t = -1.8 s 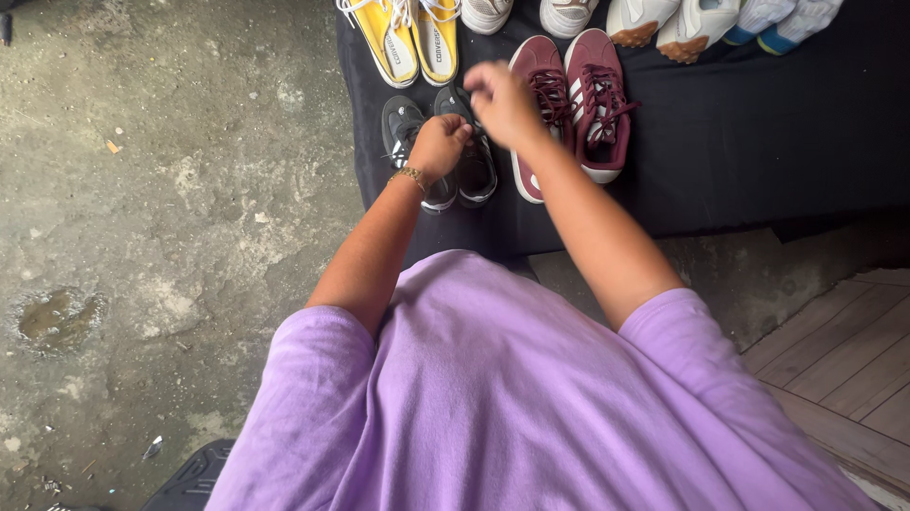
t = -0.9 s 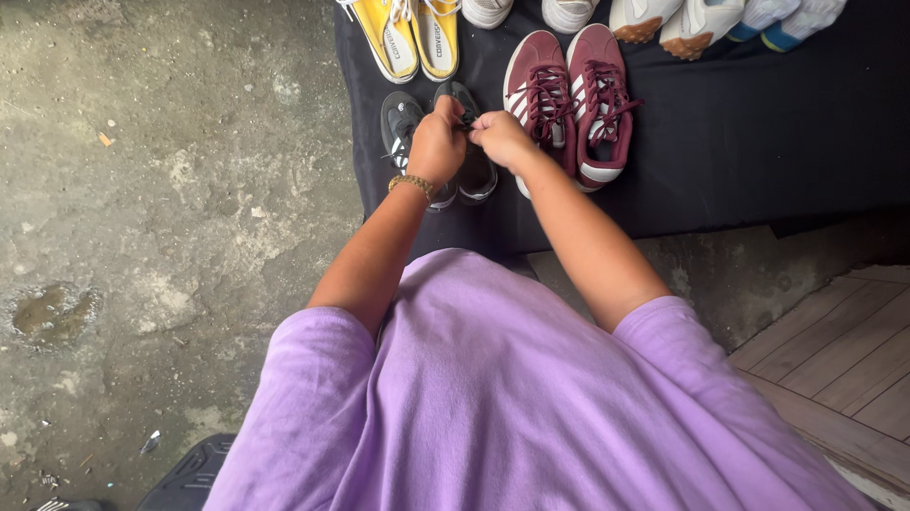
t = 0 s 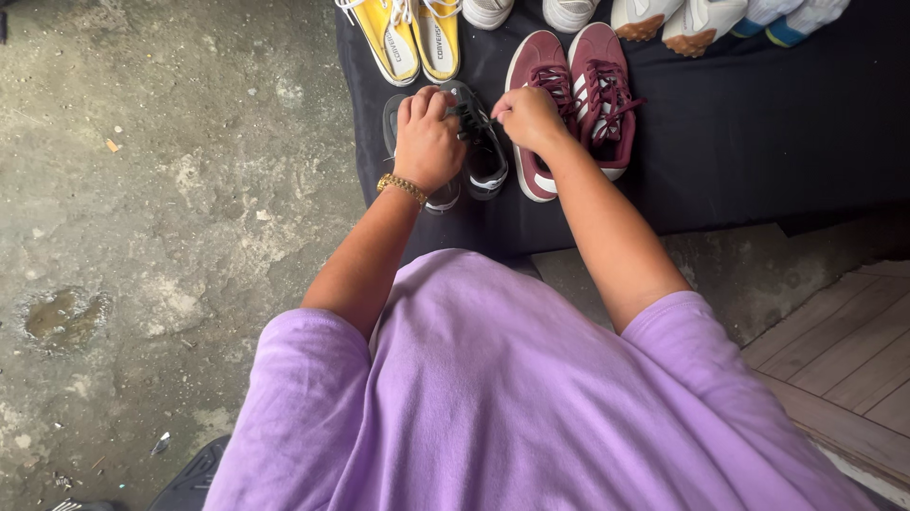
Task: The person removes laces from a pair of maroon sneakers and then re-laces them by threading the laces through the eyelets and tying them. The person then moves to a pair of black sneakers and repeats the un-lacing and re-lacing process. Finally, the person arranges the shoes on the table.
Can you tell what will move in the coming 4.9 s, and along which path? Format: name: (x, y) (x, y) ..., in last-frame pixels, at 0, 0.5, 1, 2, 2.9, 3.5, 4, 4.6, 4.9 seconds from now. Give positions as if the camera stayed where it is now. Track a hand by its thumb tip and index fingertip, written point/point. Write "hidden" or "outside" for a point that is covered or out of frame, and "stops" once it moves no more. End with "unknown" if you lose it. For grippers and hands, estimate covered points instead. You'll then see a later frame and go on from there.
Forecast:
pair of black sneakers: (452, 145) (451, 145) (453, 144) (443, 119) (406, 73) stops
pair of yellow slip-on sneakers: (411, 37) (411, 37) (411, 37) (411, 37) (411, 37) (411, 37) outside outside outside
pair of beige and white sneakers: (529, 13) (529, 13) (529, 13) (529, 13) outside outside stops
left hand: (458, 141)/(455, 125) (438, 146)/(438, 125) (443, 143)/(437, 127) (413, 135)/(389, 89) outside outside (400, 19)/outside outside (391, 19)/outside
right hand: (500, 115)/(496, 114) (510, 117)/(502, 120) (491, 132)/(494, 115) (478, 134)/(496, 98) outside outside (424, 39)/(449, 7) outside (442, 26)/outside

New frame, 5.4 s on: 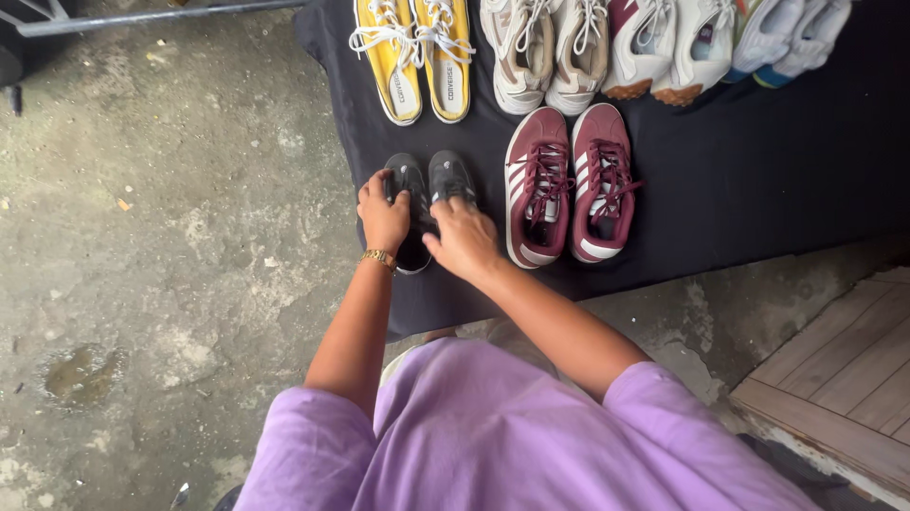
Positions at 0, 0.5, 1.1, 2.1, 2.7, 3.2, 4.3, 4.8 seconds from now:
pair of black sneakers: (427, 203) (463, 194) (633, 137) (695, 162) (572, 208) (554, 205) stops
pair of maroon sneakers: (570, 185) (570, 185) (560, 184) (583, 212) (444, 239) (468, 236) (404, 221) (404, 221)
pair of yellow slip-on sneakers: (415, 51) (415, 51) (415, 51) (415, 51) (415, 51) (415, 51) (380, 78) (347, 63)
pair of white sneakers with maroon logo and gum soles: (668, 47) (668, 47) (668, 47) (668, 47) (668, 47) (668, 47) (666, 14) outside
left hand: (404, 195)/(387, 172) (418, 187)/(408, 178) (621, 226)/(573, 184) (583, 241)/(574, 234) (461, 267)/(453, 261) (466, 193)/(459, 186) (405, 90)/(361, 73) (325, 77)/(313, 71)
right hand: (427, 238)/(436, 212) (470, 211)/(467, 181) (627, 159)/(646, 132) (697, 187)/(720, 162) (573, 230)/(582, 205) (614, 183)/(640, 158) (673, 58)/(690, 56) (501, 2)/(529, 10)

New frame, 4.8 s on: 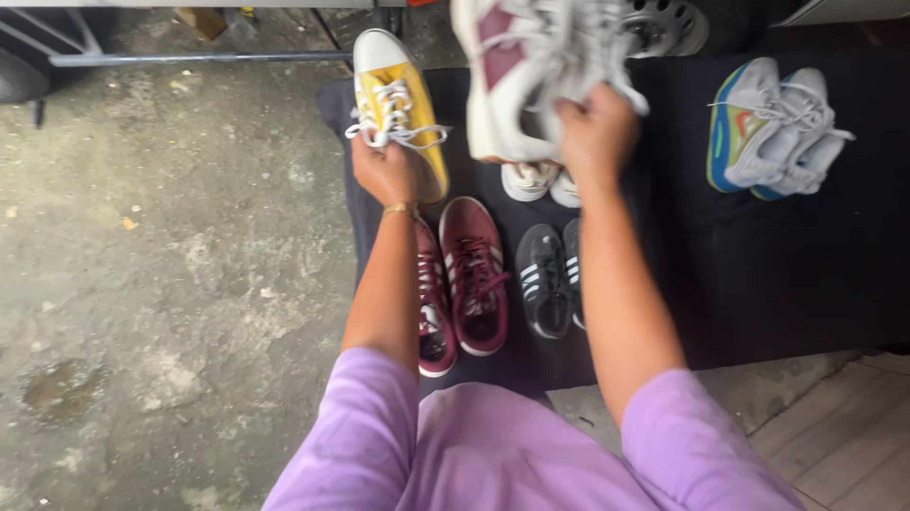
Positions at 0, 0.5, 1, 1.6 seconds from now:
pair of yellow slip-on sneakers: (395, 116) (278, 142) (526, 84) (647, 130)
pair of white sneakers with maroon logo and gum soles: (547, 74) (427, 107) (415, 116) (415, 116)
left hand: (387, 139)/(376, 132) (273, 162)/(266, 160) (530, 109)/(519, 100) (675, 168)/(659, 152)
right hand: (558, 104)/(582, 114) (438, 128)/(446, 125) (565, 128)/(589, 93) (680, 157)/(694, 131)

